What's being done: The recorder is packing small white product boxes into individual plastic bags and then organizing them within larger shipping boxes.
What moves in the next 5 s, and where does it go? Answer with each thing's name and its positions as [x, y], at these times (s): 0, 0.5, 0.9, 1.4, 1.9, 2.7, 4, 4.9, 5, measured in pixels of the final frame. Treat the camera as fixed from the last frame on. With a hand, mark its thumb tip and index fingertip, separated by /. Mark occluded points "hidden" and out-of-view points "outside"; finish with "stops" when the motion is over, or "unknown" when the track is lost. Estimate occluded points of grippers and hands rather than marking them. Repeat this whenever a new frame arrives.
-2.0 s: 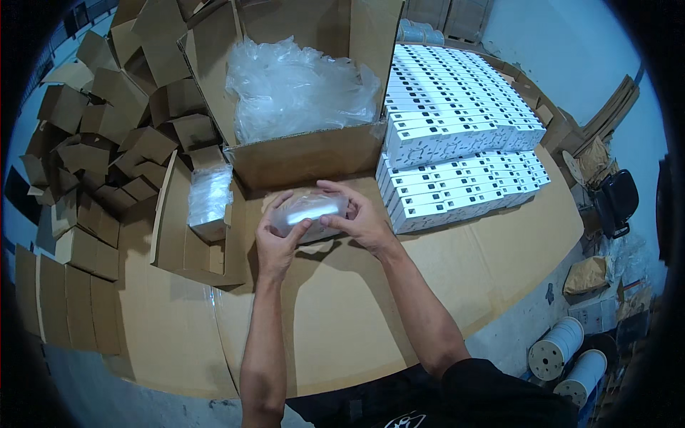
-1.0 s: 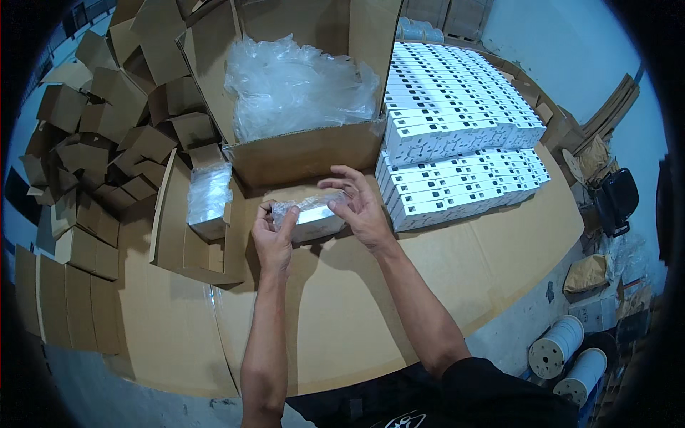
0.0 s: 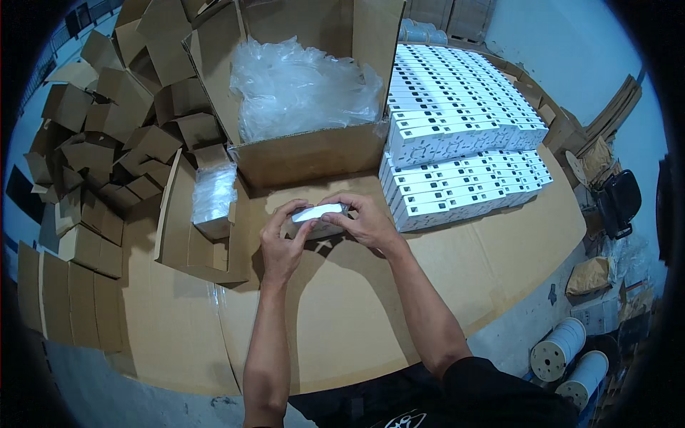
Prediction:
small white box in clear plastic bag: [318, 219] [313, 220] [305, 187] [207, 200] [208, 228] [213, 232] stops
small white box with red logo: [429, 216] [429, 216] [429, 216] [429, 216] [429, 216] [429, 216] [430, 213] [423, 234] [415, 237]
left hand: [311, 219]/[305, 204] [316, 224]/[307, 210] [320, 268]/[287, 237] unknown
right hand: [326, 218]/[322, 207] [329, 218]/[324, 206] [328, 193]/[327, 180] [240, 198]/[236, 182] [224, 220]/[223, 209] [226, 223]/[225, 218] [407, 233]/[410, 205] [428, 243]/[425, 226] [421, 245]/[417, 226]

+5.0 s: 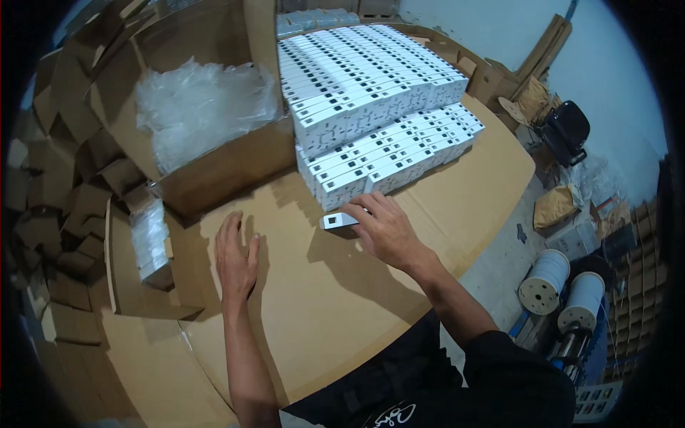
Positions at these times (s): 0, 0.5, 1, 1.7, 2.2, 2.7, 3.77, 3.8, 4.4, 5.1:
small white box with red logo: [344, 221] [242, 220] [225, 205] [242, 209] stops
clear plastic bag: hidden hidden hidden hidden hidden hidden [221, 58] [221, 54] [233, 179] [265, 250]
left hand: [255, 236]/[241, 213] [221, 223]/[236, 215] [223, 224]/[218, 213] [234, 228]/[224, 214] [240, 230]/[222, 213] [216, 231]/[198, 208] [221, 52]/[217, 52] [219, 47]/[215, 49] [209, 181]/[206, 181] [231, 241]/[233, 243]
right hand: [358, 228]/[346, 210] [267, 224]/[251, 207] [257, 209]/[260, 205] [269, 209]/[273, 199] [268, 212]/[273, 199] [289, 222]/[282, 201] [284, 228]/[281, 207] [284, 228]/[281, 207] [285, 225]/[284, 215] [275, 223]/[285, 237]

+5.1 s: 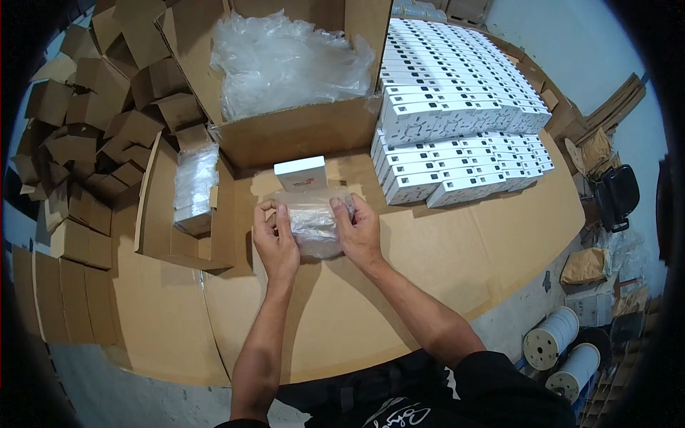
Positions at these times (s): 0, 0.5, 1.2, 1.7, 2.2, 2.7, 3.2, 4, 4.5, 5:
clear plastic bag: [314, 225] [311, 218] [296, 222] [301, 217] [318, 232] [316, 235] [303, 231] [314, 235] [303, 229] [320, 219]
left hand: [281, 206]/[282, 208] [275, 201]/[277, 204] [251, 207]/[255, 210] [256, 208]/[258, 211] [277, 213]/[279, 216] [282, 215]/[290, 224] [260, 213]/[273, 220] [274, 212]/[285, 222] [257, 212]/[272, 216] [320, 255]/[306, 227]
right hand: [332, 201]/[338, 217] [342, 199]/[340, 202] [330, 231]/[349, 235] [332, 225]/[345, 229] [344, 199]/[347, 208] [338, 199]/[340, 216] [318, 224]/[332, 229] [348, 196]/[341, 209] [327, 213]/[335, 224] [348, 198]/[348, 212]

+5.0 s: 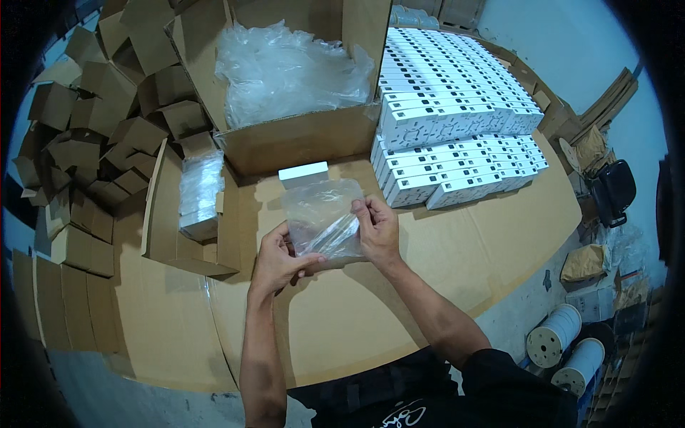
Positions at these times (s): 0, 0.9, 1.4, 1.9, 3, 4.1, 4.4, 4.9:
small white box with red logo: [304, 179] [304, 179] [304, 179] [304, 179] [304, 179] [305, 177] [308, 163] [310, 163]
clear plastic bag: [324, 223] [323, 228] [315, 230] [316, 230] [317, 222] [308, 220] stops
left hand: [325, 258]/[310, 231] [329, 247]/[320, 235] [328, 244]/[316, 233] [328, 242]/[316, 226] [329, 251]/[313, 227] [317, 252]/[302, 226] stops
right hand: [351, 202]/[351, 216] [340, 194]/[344, 177] [317, 213]/[320, 204] [320, 221]/[321, 209] [296, 190]/[297, 192] [324, 182]/[319, 166] [328, 173]/[330, 152] [337, 167]/[346, 156]

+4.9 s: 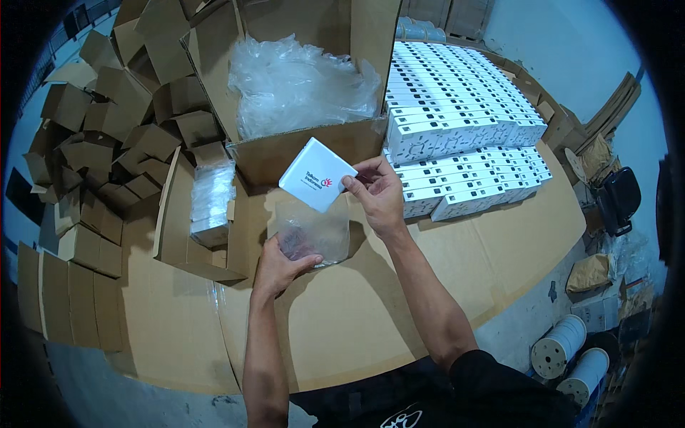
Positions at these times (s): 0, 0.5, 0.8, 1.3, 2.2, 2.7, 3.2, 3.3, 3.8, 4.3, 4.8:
small white box with red logo: [318, 175] [318, 193] [318, 207] [317, 223] [320, 232] stops
left hand: [321, 259]/[308, 236] [319, 257]/[304, 235] [321, 256]/[306, 231] [308, 227]/[307, 223] [285, 218]/[295, 213] [274, 219]/[290, 204] [302, 225]/[300, 217] [301, 224]/[299, 218] [291, 217]/[287, 223] [293, 217]/[287, 223] [308, 229]/[307, 216]
right hand: [344, 180]/[353, 169] [341, 186]/[349, 176] [337, 190]/[342, 181] [333, 195]/[334, 187] [335, 197]/[322, 200] [333, 201]/[322, 198] [324, 222]/[319, 211] [326, 218]/[320, 211] [329, 210]/[336, 208] [328, 222]/[321, 217] [327, 222]/[322, 212]

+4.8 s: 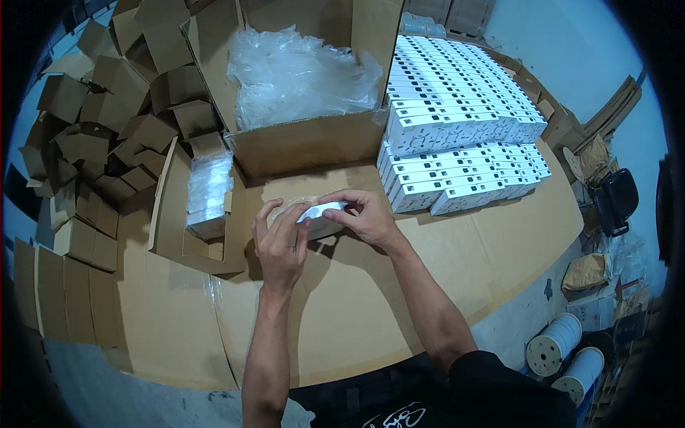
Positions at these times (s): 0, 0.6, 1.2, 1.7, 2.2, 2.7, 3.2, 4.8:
small white box with red logo: [319, 220] [312, 224] [311, 176] [211, 198] [203, 218] [207, 223] [207, 225] [203, 230]
clear plastic bag: [315, 218] [309, 224] [303, 175] [201, 195] [194, 219] [201, 222] stops
left hand: [307, 221]/[306, 207] [309, 224]/[302, 208] [317, 255]/[289, 225] [323, 325]/[298, 295] [322, 325]/[298, 295] [321, 325]/[297, 295] [322, 326]/[299, 296] [312, 216]/[304, 189]
right hand: [326, 213]/[322, 203] [327, 222]/[317, 208] [339, 183]/[337, 166] [241, 199]/[240, 181] [219, 213]/[215, 197] [225, 220]/[216, 212] [221, 226]/[219, 218] [459, 218]/[463, 203]

